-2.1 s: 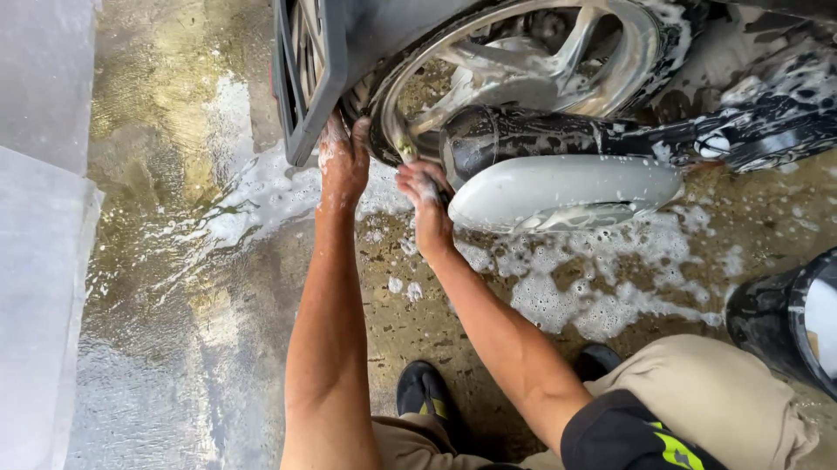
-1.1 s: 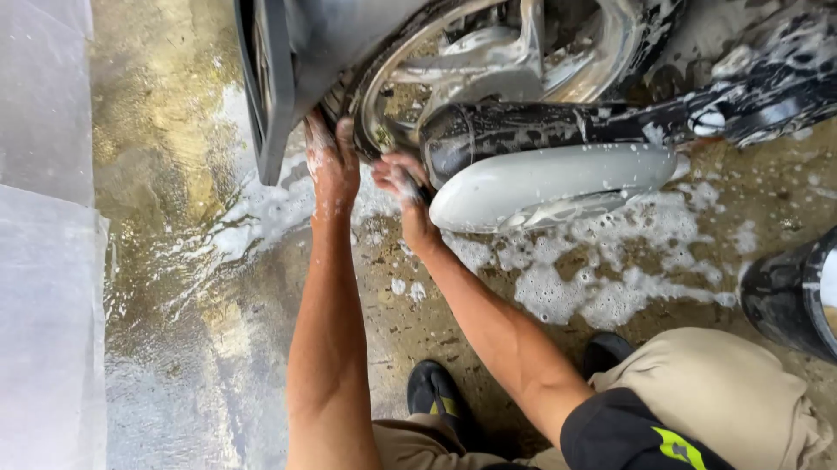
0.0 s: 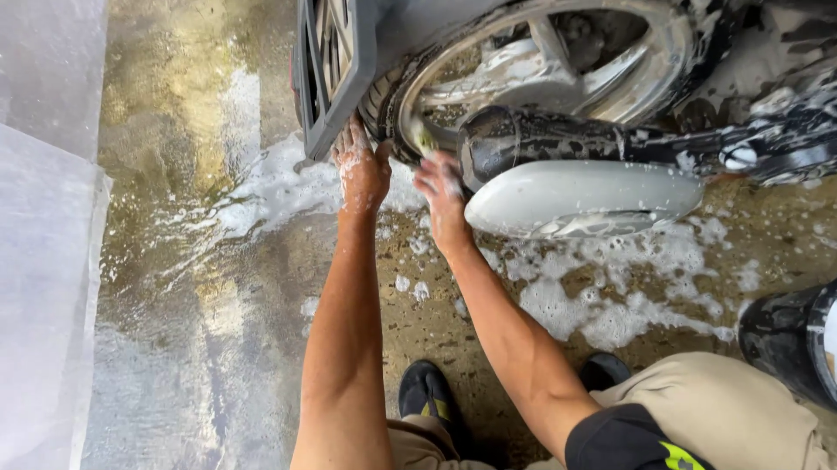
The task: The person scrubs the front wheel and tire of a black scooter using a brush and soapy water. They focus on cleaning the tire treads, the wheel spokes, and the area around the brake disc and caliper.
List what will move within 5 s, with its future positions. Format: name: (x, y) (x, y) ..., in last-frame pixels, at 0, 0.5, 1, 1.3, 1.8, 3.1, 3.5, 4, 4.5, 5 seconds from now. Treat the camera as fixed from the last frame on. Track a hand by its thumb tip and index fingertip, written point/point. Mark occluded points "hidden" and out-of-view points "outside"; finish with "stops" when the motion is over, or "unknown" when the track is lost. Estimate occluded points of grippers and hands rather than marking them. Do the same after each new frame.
small black-handled paintbrush: (437, 159) (442, 154) (436, 160) (433, 156) (439, 162) (444, 155) (432, 149) (437, 162) (443, 175) (463, 159)
left hand: (392, 142)/(354, 112) (398, 125)/(351, 96) (399, 135)/(350, 111) (399, 111)/(354, 97) (392, 125)/(355, 102) (401, 131)/(353, 97) (397, 122)/(353, 95) (396, 128)/(353, 111) (397, 128)/(365, 108) (402, 142)/(369, 120)
right hand: (444, 160)/(434, 148) (450, 167)/(437, 162) (477, 191)/(446, 160) (459, 182)/(442, 159) (459, 177)/(449, 168) (439, 181)/(436, 151) (440, 181)/(434, 161) (450, 189)/(450, 176) (440, 178)/(436, 158) (449, 176)/(456, 164)

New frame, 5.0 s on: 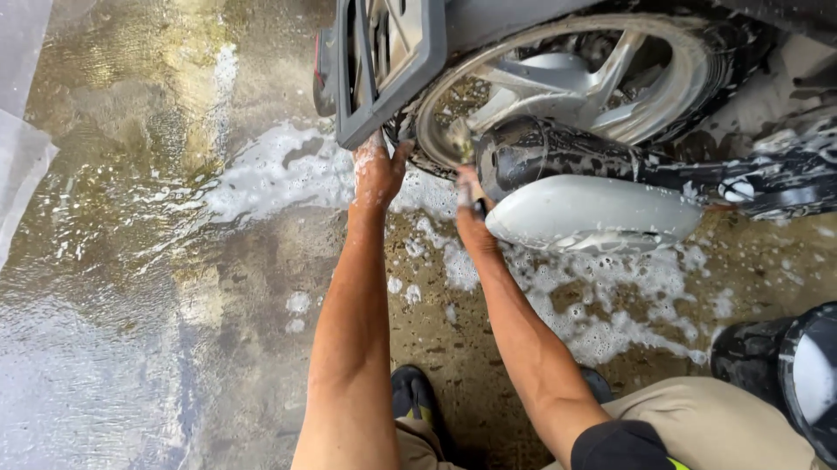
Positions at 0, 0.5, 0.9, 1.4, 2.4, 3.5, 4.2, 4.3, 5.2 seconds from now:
small black-handled paintbrush: (469, 170) (491, 238) (688, 309) (605, 161) (610, 150) (628, 151) (588, 143) stops
scooter wheel with silver spokes and black tire: (556, 95) (555, 105) (533, 127) (524, 141) (532, 150) (537, 138) (534, 140) (536, 146) (526, 140)
left hand: (413, 145)/(382, 120) (428, 170)/(387, 141) (416, 159)/(367, 126) (422, 135)/(373, 97) (460, 118)/(416, 94) (441, 118)/(405, 121) (460, 124)/(439, 104) (457, 125)/(460, 90) (435, 123)/(420, 97)
right hand: (454, 185)/(461, 173) (492, 260)/(493, 247) (699, 344)/(654, 325) (615, 187)/(603, 175) (620, 174)/(605, 167) (623, 162)/(611, 159) (599, 157)/(587, 150) (588, 146)/(575, 140) (602, 164)/(588, 153)

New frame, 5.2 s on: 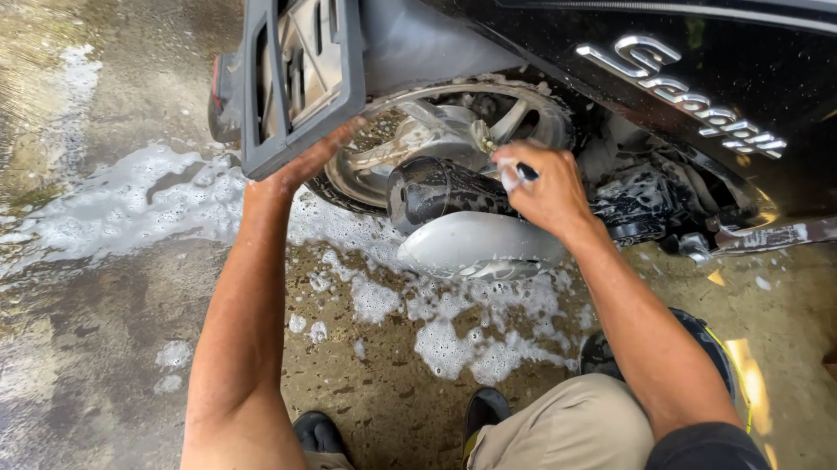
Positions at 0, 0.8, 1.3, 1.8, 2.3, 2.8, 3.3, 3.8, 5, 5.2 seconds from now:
small black-handled paintbrush: (502, 153) (523, 187) (533, 185) (506, 175) (512, 162) (504, 148) (514, 153) (547, 161) (489, 150) (497, 151)
scooter wheel with silver spokes and black tire: (445, 146) (447, 146) (448, 144) (452, 148) (457, 143) (461, 145) (462, 148) (467, 142) (453, 154) (461, 154)
left hand: (356, 120)/(339, 93) (353, 118)/(321, 102) (361, 119)/(312, 90) (383, 98)/(335, 120) (381, 106)/(331, 93) (398, 100)/(349, 100) (422, 88)/(367, 98) (401, 100)/(360, 86) (375, 121)/(326, 89) (394, 117)/(363, 94)
right hand: (512, 173)/(500, 161) (533, 184)/(522, 181) (540, 191)/(526, 183) (520, 193)/(506, 190) (522, 183)/(512, 181) (511, 170)/(498, 170) (527, 175)/(512, 172) (543, 173)/(533, 159) (493, 173)/(483, 162) (503, 168)/(491, 155)

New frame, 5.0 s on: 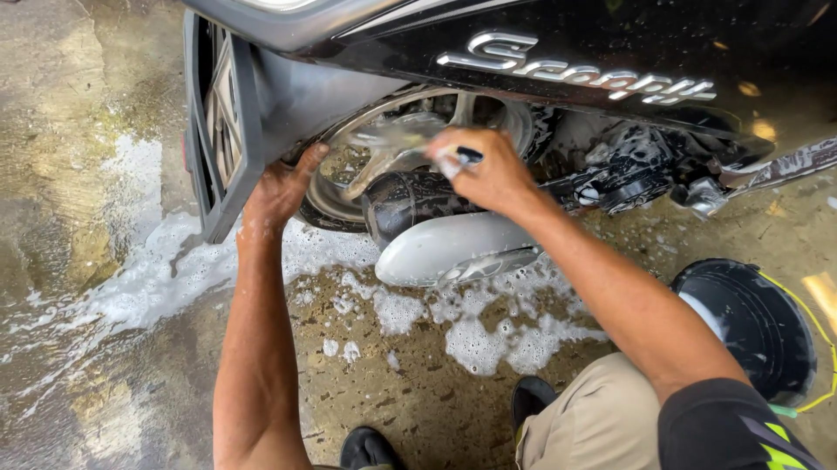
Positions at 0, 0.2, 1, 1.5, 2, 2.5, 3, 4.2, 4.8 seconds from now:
small black-handled paintbrush: (438, 146) (447, 146) (462, 148) (453, 160) (473, 154) (483, 175) (459, 182) (464, 139) (462, 159)
scooter wheel with silver spokes and black tire: (416, 157) (418, 156) (412, 151) (409, 152) (412, 160) (385, 166) (380, 176) (404, 154) (410, 160)
left hand: (328, 148)/(286, 130) (342, 141)/(314, 127) (332, 121)/(305, 122) (339, 121)/(318, 123) (320, 128)/(298, 165) (278, 168)/(237, 173) (286, 149)/(236, 173) (304, 145)/(275, 137) (306, 156)/(280, 150)
right hand: (450, 167)/(436, 159) (458, 160)/(442, 151) (472, 164)/(461, 168) (464, 175)/(457, 175) (481, 169)/(471, 170) (489, 192)/(471, 190) (466, 191)/(447, 184) (468, 163)/(448, 153) (476, 176)/(467, 174)

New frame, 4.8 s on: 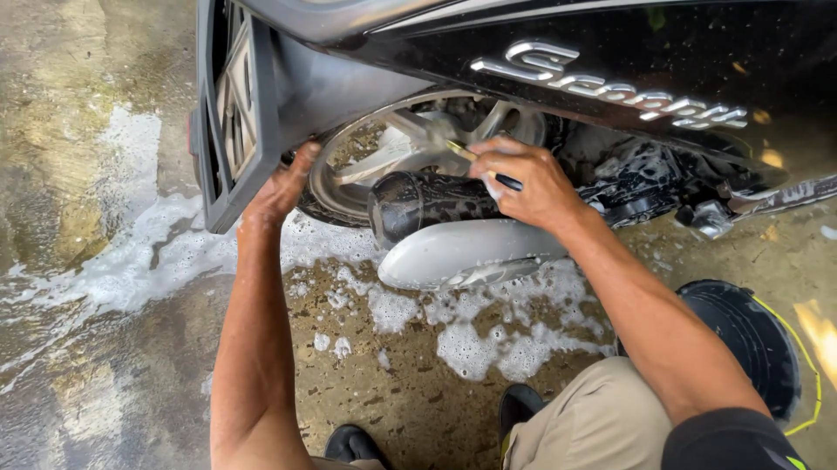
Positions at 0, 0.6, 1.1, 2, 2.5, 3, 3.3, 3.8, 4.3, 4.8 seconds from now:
small black-handled paintbrush: (475, 159) (471, 174) (499, 165) (479, 177) (460, 156) (453, 151) (476, 159) (458, 185) (467, 176) (467, 183)
scooter wheel with silver spokes and black tire: (421, 157) (428, 162) (424, 154) (434, 160) (428, 159) (433, 161) (417, 161) (411, 172) (407, 163) (401, 169)
left hand: (317, 145)/(290, 137) (335, 138)/(306, 132) (329, 128)/(305, 143) (336, 138)/(289, 117) (338, 130)/(308, 124) (230, 151)/(291, 135) (307, 153)/(276, 145) (315, 143)/(279, 156) (300, 174)/(245, 151) (306, 164)/(236, 144)
right hand: (488, 177)/(479, 175) (484, 187)/(474, 186) (503, 177)/(492, 175) (486, 186)/(474, 184) (468, 178)/(456, 170) (459, 168)/(445, 159) (480, 175)/(468, 168) (474, 194)/(462, 195) (469, 191)/(451, 188) (465, 193)/(445, 185)

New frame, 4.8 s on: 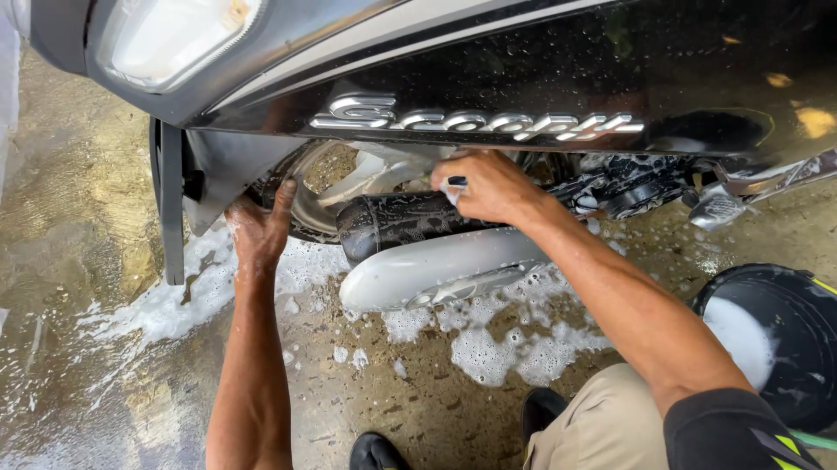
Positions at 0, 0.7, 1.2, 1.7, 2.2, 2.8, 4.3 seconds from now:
small black-handled paintbrush: (451, 180) (441, 168) (475, 171) (445, 174) (443, 172) (472, 161) (478, 160)
scooter wheel with silver spokes and black tire: (392, 172) (410, 166) stops
left hand: (295, 182)/(240, 171) (305, 182)/(275, 192) (314, 168)/(278, 177) (317, 163)/(286, 168) (306, 173)/(279, 199) (313, 187)/(268, 193) (321, 182)/(278, 175)
right hand: (451, 191)/(430, 185) (465, 180)/(447, 178) (485, 188)/(472, 187) (461, 187)/(444, 186) (462, 185)/(445, 185) (480, 182)/(464, 180) (489, 175)/(473, 175)

